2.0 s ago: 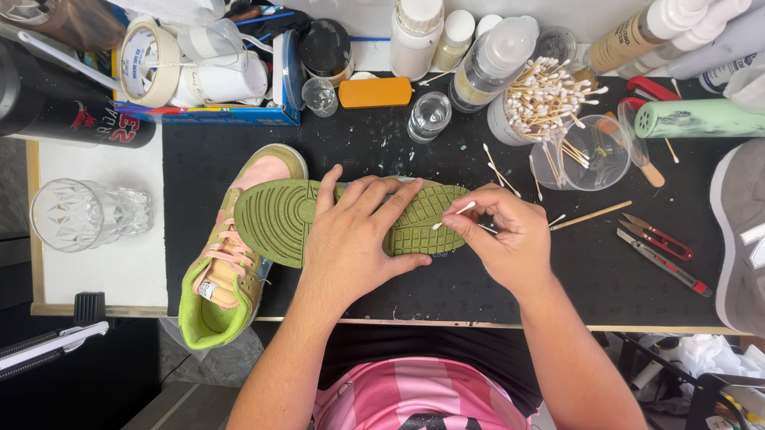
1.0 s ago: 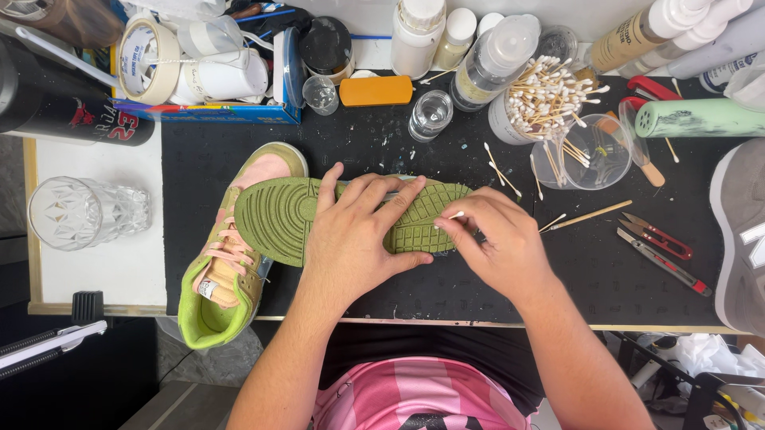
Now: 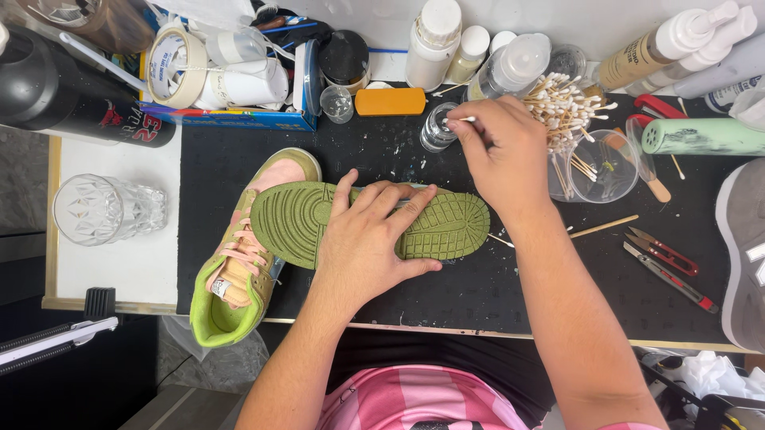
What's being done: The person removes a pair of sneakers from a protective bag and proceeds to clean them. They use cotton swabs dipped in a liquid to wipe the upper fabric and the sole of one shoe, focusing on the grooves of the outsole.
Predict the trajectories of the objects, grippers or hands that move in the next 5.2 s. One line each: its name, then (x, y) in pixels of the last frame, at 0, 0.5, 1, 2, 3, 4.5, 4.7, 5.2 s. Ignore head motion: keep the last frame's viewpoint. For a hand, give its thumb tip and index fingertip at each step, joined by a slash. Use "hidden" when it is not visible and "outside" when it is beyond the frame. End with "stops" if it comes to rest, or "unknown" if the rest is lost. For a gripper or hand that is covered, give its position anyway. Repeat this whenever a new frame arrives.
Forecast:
cotton swab: (460, 121) (478, 231) (471, 237) (480, 237) (494, 229) (494, 232) (494, 231) (507, 216)
right hand: (455, 122)/(458, 114) (473, 233)/(475, 226) (459, 240)/(465, 234) (475, 236)/(480, 232) (483, 233)/(491, 229) (483, 228)/(497, 228) (482, 226)/(494, 227) (497, 215)/(508, 212)

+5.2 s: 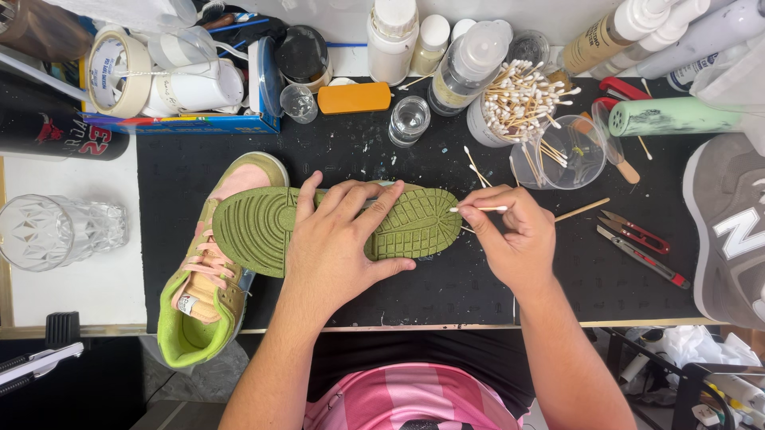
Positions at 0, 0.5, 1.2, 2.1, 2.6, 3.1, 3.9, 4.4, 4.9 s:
cotton swab: (478, 209) (503, 195) stops
red thread snips: (635, 233) (635, 233) (635, 233) (644, 223) (564, 219) (509, 196) (502, 182) (622, 196) (635, 166)
right hand: (466, 209)/(476, 206) (490, 202)/(510, 176) (607, 204)/(613, 197) (648, 239)/(658, 223) (540, 225)/(555, 208) (474, 211)/(477, 198) (475, 200)/(486, 185) (585, 205)/(631, 186) (605, 195)/(639, 181)

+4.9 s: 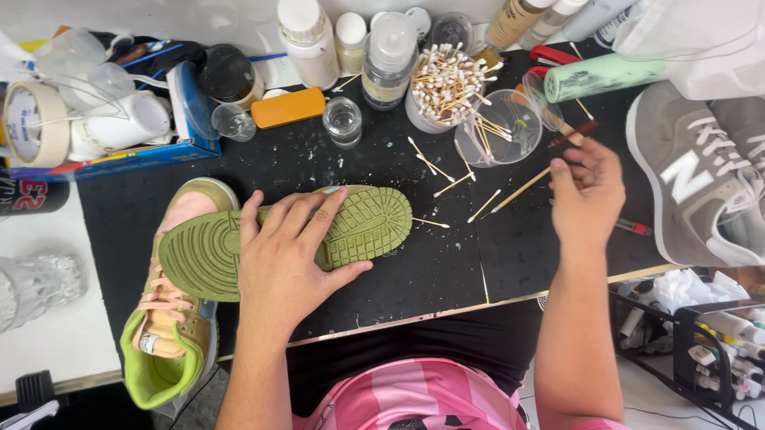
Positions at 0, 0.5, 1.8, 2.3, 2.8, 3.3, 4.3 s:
red thread snips: (575, 133) (558, 133) stops
cotton swab: (430, 222) (429, 223) (368, 108) (360, 105) (425, 208) (414, 216) (417, 208)
right hand: (555, 165)/(584, 145) (433, 233)/(437, 219) (369, 109)/(367, 105) (359, 107)/(357, 100) (421, 216)/(421, 204) (407, 219)/(410, 214) (411, 213)/(412, 204)

